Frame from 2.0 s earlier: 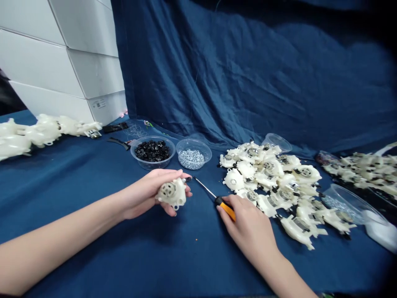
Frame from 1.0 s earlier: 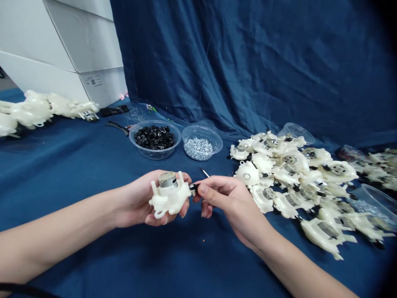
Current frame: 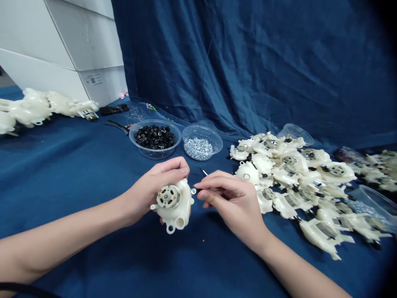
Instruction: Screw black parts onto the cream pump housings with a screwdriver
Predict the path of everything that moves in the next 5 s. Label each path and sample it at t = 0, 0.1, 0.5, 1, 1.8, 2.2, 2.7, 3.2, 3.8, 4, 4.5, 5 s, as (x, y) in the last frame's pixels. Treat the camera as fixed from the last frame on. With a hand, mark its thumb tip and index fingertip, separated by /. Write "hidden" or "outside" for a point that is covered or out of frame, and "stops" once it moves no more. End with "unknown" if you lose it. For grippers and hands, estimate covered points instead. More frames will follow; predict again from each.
cream pump housing: (173, 204) (173, 208) (175, 206) (173, 203) (172, 200) (172, 198) (174, 201) (186, 195) (191, 186) (193, 183) (166, 144) (172, 156)
cream pump housing: (264, 199) (264, 199) (264, 199) (264, 199) (264, 199) (264, 199) (264, 199) (264, 199) (276, 192) (282, 181) (198, 169) (202, 180)
left hand: (195, 173)/(183, 180) (195, 174)/(184, 183) (195, 171)/(184, 180) (191, 174)/(183, 178) (187, 173)/(183, 181) (186, 181)/(187, 182) (199, 176)/(187, 179) (209, 175)/(200, 182) (209, 188)/(204, 172) (209, 185)/(204, 166) (175, 142)/(176, 128) (181, 157)/(182, 138)
right hand: (196, 195)/(195, 190) (196, 196)/(193, 191) (196, 194)/(191, 187) (194, 202)/(197, 194) (194, 203)/(192, 182) (192, 206)/(193, 186) (194, 198)/(190, 186) (272, 192)/(268, 173) (265, 205)/(277, 184) (265, 202)/(283, 169) (203, 185)/(209, 135) (208, 183)/(200, 166)

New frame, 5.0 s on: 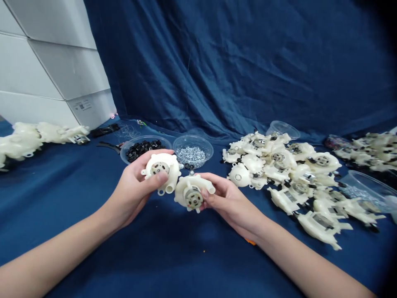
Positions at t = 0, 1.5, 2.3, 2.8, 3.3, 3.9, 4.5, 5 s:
cream pump housing: (162, 172) (173, 189) (169, 184) (157, 180) (161, 185) (165, 175) (173, 182) (171, 186)
cream pump housing: (193, 192) (196, 197) (186, 205) (195, 198) (195, 198) (191, 195) (195, 201) (194, 206)
left hand: (170, 172)/(171, 153) (177, 181)/(181, 168) (171, 170)/(181, 175) (161, 177)/(176, 178) (165, 178)/(176, 182) (161, 158)/(174, 168) (177, 175)/(177, 162) (174, 181)/(177, 164)
right hand: (198, 194)/(190, 178) (182, 211)/(191, 185) (178, 225)/(184, 192) (188, 224)/(193, 183) (183, 226)/(200, 194) (192, 217)/(190, 178) (199, 205)/(193, 179) (199, 239)/(189, 195)

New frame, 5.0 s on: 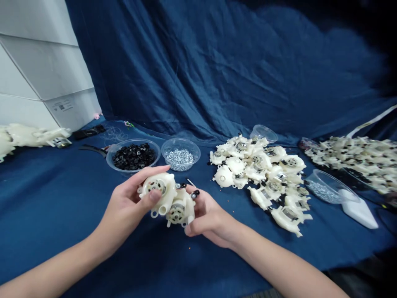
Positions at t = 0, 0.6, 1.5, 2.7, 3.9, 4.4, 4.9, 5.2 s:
cream pump housing: (158, 192) (160, 178) (198, 198) hidden hidden hidden hidden hidden
cream pump housing: (180, 209) (189, 181) (336, 221) (345, 232) stops
left hand: (161, 187)/(164, 170) (164, 174)/(164, 165) (207, 202)/(201, 181) unknown
right hand: (183, 239)/(175, 199) (189, 194)/(188, 169) (343, 211)/(350, 210) (286, 245)/(307, 227) outside outside outside (214, 239)/(211, 214)

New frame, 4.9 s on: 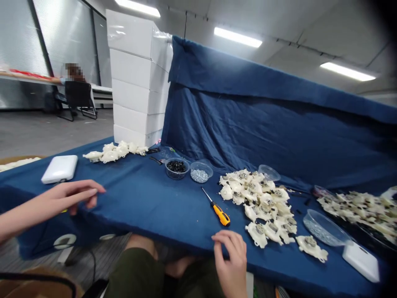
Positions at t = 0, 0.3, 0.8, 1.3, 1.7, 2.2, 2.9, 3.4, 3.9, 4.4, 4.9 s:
cream pump housing: (110, 156) (110, 156) (108, 152) (131, 155) (179, 188) (188, 196) (187, 198) (187, 180) (187, 185) (188, 195) (188, 195)
left hand: (99, 191)/(105, 194) (166, 173)/(167, 168) (125, 153)/(118, 147) (139, 160)/(134, 150) (181, 200)/(187, 179) (188, 205)/(193, 188) (192, 190)/(183, 196) (187, 186)/(183, 183) (189, 190)/(187, 183) (184, 175)/(183, 170) (184, 164)/(182, 162)
right hand: (219, 238)/(214, 237) (213, 210)/(214, 198) (213, 210)/(213, 200) (212, 210)/(212, 200) (213, 210)/(213, 200) (213, 210)/(213, 200) (213, 210)/(213, 200) stops

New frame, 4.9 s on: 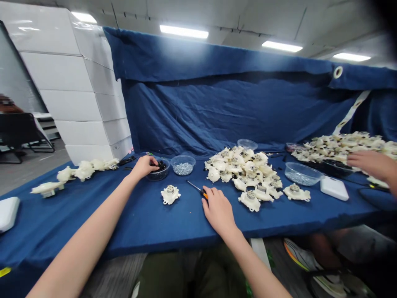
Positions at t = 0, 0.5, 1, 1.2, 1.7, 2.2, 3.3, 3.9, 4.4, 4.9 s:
cream pump housing: (171, 195) (171, 195) (171, 195) (171, 195) (172, 194) (174, 190) (173, 186) (174, 191) (173, 196) (173, 198)
orange and black screwdriver: (203, 193) (197, 168) (194, 175) (197, 173) (199, 172) (198, 173) (193, 176) (192, 177) (190, 181) (191, 185)
small black plastic part: hidden (174, 172) (180, 180) (184, 174) (184, 173) (184, 175) (182, 181) (180, 183) (180, 189) (180, 191)
left hand: (161, 164)/(158, 163) (177, 176)/(174, 171) (182, 182)/(179, 182) (182, 182)/(182, 171) (176, 195)/(182, 187) (177, 197)/(183, 182) (179, 192)/(179, 180) (180, 180)/(181, 182) (181, 185)/(185, 196) (180, 189)/(188, 194)
right hand: (204, 200)/(203, 188) (188, 173)/(191, 168) (181, 178)/(181, 179) (183, 175)/(184, 173) (185, 174)/(187, 173) (186, 175)/(185, 172) (182, 181)/(182, 180) (181, 183)/(181, 180) (180, 187)/(180, 186) (180, 194)/(179, 189)

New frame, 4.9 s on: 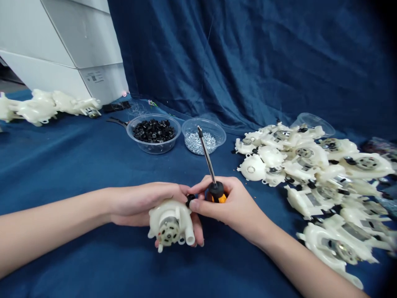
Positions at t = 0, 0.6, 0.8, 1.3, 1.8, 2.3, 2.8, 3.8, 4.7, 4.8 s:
cream pump housing: (171, 224) (167, 201) (164, 191) (160, 188) (158, 189) (162, 187) (162, 187) (158, 190) (175, 187) (176, 186)
orange and black screwdriver: (215, 190) (243, 146) (221, 124) (209, 130) (214, 122) (215, 127) (210, 130) (216, 126) (221, 175) (223, 177)
small black plastic part: (190, 200) (182, 174) (176, 167) (172, 164) (171, 164) (173, 163) (174, 164) (172, 166) (179, 161) (179, 161)
left hand: (191, 198)/(206, 215) (183, 172)/(198, 201) (177, 166)/(194, 188) (174, 163)/(191, 181) (174, 164)/(190, 182) (175, 164)/(190, 180) (174, 164)/(191, 182) (174, 165)/(191, 185) (181, 162)/(197, 172) (181, 161)/(197, 171)
right hand: (190, 209)/(188, 194) (218, 143)/(217, 148) (211, 133)/(212, 133) (203, 136)/(207, 133) (207, 130)/(208, 131) (211, 135)/(208, 134) (204, 137)/(208, 135) (207, 130)/(208, 136) (204, 173)/(204, 186) (206, 173)/(205, 185)

